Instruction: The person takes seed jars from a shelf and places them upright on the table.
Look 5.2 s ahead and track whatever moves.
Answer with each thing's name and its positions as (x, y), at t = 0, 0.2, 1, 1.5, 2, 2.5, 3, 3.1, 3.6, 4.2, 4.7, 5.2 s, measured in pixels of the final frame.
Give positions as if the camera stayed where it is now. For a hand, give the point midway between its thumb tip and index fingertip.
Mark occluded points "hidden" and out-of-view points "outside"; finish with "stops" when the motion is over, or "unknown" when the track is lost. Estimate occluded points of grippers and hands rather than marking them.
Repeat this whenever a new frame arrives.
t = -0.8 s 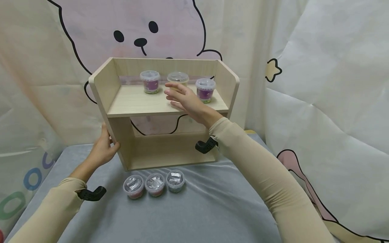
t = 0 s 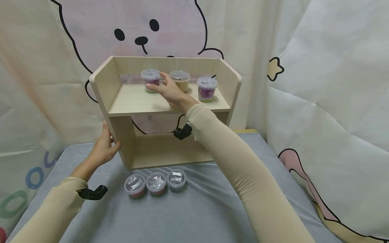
seed jar with purple label: (151, 80) (151, 80) (151, 80) (149, 82) (147, 85) (151, 88) (156, 91) (159, 92) (175, 100) (185, 116) (194, 130) (199, 144)
right hand: (156, 77) (155, 76) (156, 73) (155, 73) (150, 78) (152, 83) (159, 86) (161, 88) (178, 96) (190, 113) (196, 128) (202, 144)

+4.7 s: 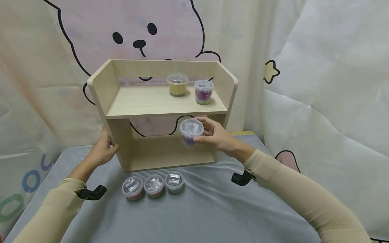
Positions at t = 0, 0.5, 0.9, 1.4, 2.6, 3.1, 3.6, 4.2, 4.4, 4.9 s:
seed jar with purple label: (191, 132) (196, 146) (198, 156) (195, 168) (193, 177) stops
right hand: (194, 130) (199, 145) (201, 156) (199, 167) (197, 176) (197, 176) (200, 160) (203, 136) (205, 125) (216, 97)

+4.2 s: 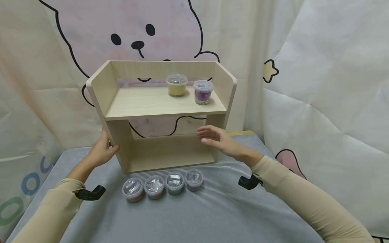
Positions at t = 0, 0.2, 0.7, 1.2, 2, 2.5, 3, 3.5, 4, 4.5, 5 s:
seed jar with purple label: (203, 92) (203, 92) (203, 92) (203, 92) (203, 92) (202, 92) (201, 93) (200, 96) (203, 106) (206, 117) (211, 130)
right hand: (203, 136) (204, 125) (215, 96) (211, 85) (207, 82) (204, 83) (204, 84) (203, 89) (206, 98) (210, 111) (214, 126)

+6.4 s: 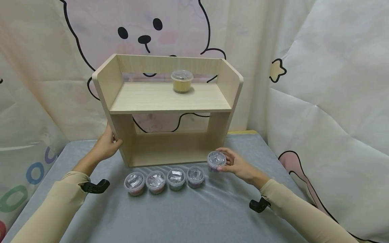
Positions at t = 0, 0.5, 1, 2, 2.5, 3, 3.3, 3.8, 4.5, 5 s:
seed jar with purple label: (216, 161) (216, 170) (214, 175) stops
right hand: (220, 161) (219, 170) (217, 174) (223, 159) (222, 145) (220, 128) (219, 115) (211, 92) (199, 74) (193, 70)

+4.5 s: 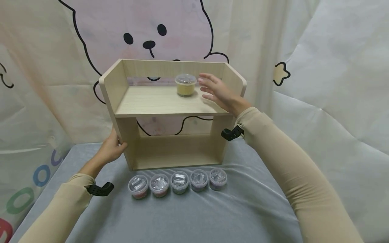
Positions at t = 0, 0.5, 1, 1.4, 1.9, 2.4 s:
right hand: (202, 77) (196, 74) (190, 76) (188, 76) (188, 80) (191, 82)

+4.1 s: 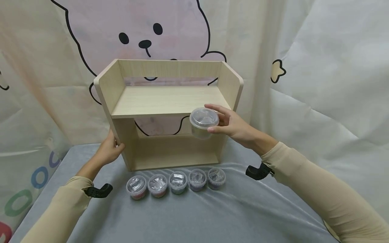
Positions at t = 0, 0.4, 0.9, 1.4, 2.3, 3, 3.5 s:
jar of yellow seeds: (204, 123) (216, 129) (225, 141) (229, 150) (237, 169) (237, 176) (237, 176)
right hand: (210, 117) (222, 125) (231, 138) (235, 148) (243, 168) (244, 175) (243, 176)

